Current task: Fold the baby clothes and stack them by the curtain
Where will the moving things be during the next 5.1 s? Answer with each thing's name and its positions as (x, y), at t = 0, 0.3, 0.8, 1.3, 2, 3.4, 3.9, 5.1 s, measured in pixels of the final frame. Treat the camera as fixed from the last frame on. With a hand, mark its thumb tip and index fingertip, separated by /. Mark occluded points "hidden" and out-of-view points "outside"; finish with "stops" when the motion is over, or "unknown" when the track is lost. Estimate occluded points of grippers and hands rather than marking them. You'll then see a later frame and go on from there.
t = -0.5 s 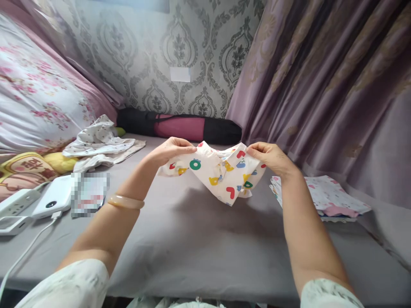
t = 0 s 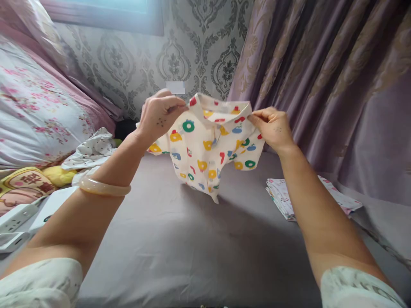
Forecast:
white baby shirt with colorful letters: (209, 144) (208, 134) (213, 132) (204, 141) (205, 133) (200, 217) (198, 206) (196, 203)
left hand: (185, 110)/(186, 110) (188, 98)/(184, 101) (189, 95)/(188, 97) (185, 92)/(187, 93) (172, 86)/(176, 82) (186, 163)/(186, 164) (185, 159)/(185, 160) (181, 159)/(176, 164)
right hand: (245, 116)/(245, 119) (244, 105)/(242, 108) (243, 97)/(240, 102) (236, 102)/(234, 107) (250, 101)/(245, 97) (220, 168)/(217, 167) (218, 163)/(215, 164) (220, 160)/(221, 168)

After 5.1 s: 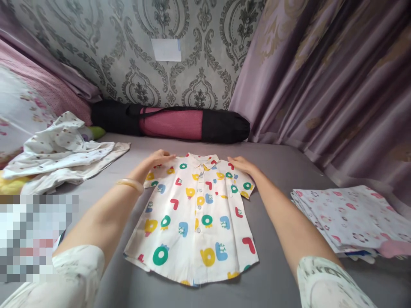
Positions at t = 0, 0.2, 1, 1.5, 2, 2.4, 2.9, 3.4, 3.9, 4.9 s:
left hand: (177, 156)/(170, 162) (164, 158)/(158, 161) (149, 161)/(148, 166) (150, 163)/(148, 165) (144, 165)/(142, 162) (189, 167)/(190, 161) (157, 176)/(156, 177) (150, 224)/(134, 230) (146, 236)/(132, 236) (191, 214)/(191, 196)
right hand: (227, 158)/(229, 168) (233, 167)/(237, 171) (247, 170)/(246, 172) (252, 172)/(252, 172) (255, 173)/(254, 170) (207, 166)/(212, 159) (234, 178)/(231, 176) (244, 226)/(256, 243) (250, 239)/(251, 239) (202, 224)/(205, 202)

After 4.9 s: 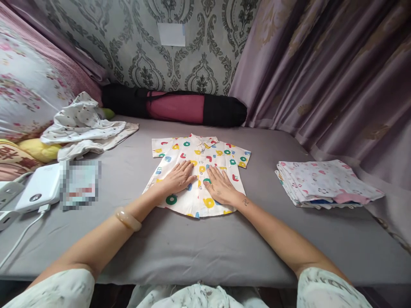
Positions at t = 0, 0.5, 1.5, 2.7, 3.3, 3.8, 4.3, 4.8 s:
left hand: (196, 177)/(194, 166) (188, 157)/(185, 151) (189, 144)/(188, 140) (198, 215)/(199, 196) (171, 189)/(171, 176) (155, 184)/(158, 177) (230, 161)/(231, 164) (248, 162)/(242, 160)
right hand: (204, 182)/(207, 169) (209, 161)/(213, 154) (213, 145)/(215, 143) (203, 219)/(197, 199) (220, 211)/(219, 193) (243, 201)/(238, 193) (242, 191)/(244, 196) (239, 193)/(243, 200)

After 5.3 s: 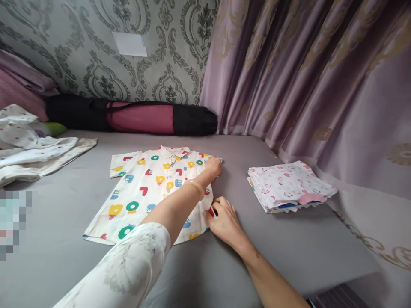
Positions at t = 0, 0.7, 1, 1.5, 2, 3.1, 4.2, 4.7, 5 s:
white baby shirt with colorful letters: (157, 190) (157, 195) (154, 195) (154, 195) (154, 195) (149, 195) stops
left hand: (218, 167)/(219, 165) (196, 149)/(193, 150) (185, 154)/(182, 154) (179, 162)/(174, 161) (181, 172)/(181, 165) (191, 222)/(191, 200) (173, 201)/(175, 194) (167, 196)/(170, 193) (167, 196)/(171, 194)
right hand: (208, 212)/(210, 215) (202, 216)/(202, 217) (197, 221)/(193, 217) (187, 232)/(185, 229) (195, 195)/(191, 183) (181, 158)/(188, 152) (164, 159)/(167, 151) (171, 153)/(176, 147) (175, 155)/(180, 150)

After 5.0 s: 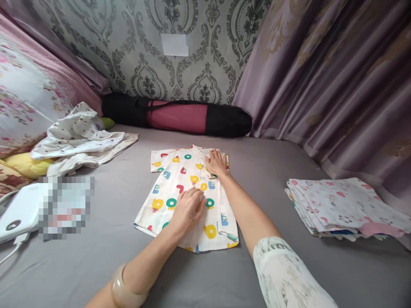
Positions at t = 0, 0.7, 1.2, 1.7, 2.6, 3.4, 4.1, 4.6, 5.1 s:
white baby shirt with colorful letters: (189, 197) (189, 197) (189, 197) (189, 197) (190, 196) (184, 198) (191, 202) (198, 201) (197, 200)
left hand: (204, 199)/(207, 198) (200, 196)/(201, 196) (196, 194)/(198, 195) (195, 193)/(197, 194) (157, 186)/(153, 189) (157, 189)/(149, 195) (174, 192)/(168, 194) (184, 191)/(178, 196) (180, 198)/(183, 194)
right hand: (207, 156)/(211, 151) (213, 168)/(215, 159) (213, 184)/(217, 173) (212, 206)/(216, 189) (182, 175)/(185, 183) unknown

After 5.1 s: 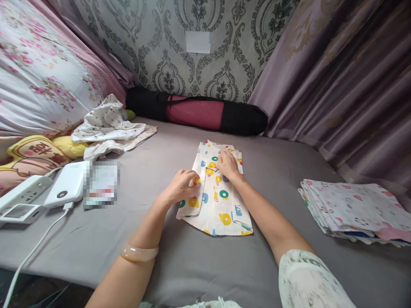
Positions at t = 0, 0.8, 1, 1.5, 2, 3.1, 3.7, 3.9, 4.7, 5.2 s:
left hand: (198, 186)/(200, 183) (205, 202)/(204, 181) (205, 198)/(204, 179) (206, 199)/(205, 181) (208, 200)/(206, 181) (186, 170)/(190, 169) (184, 173)/(188, 171) (188, 176)/(190, 174) (188, 219)/(193, 217) (181, 207)/(196, 206)
right hand: (220, 157)/(218, 152) (203, 151)/(205, 145) (195, 151)/(197, 145) (199, 148)/(202, 142) (203, 149)/(205, 143) (207, 161)/(210, 153) (183, 202)/(186, 184) (177, 225)/(177, 204) (242, 236)/(233, 222) (254, 224)/(237, 209)

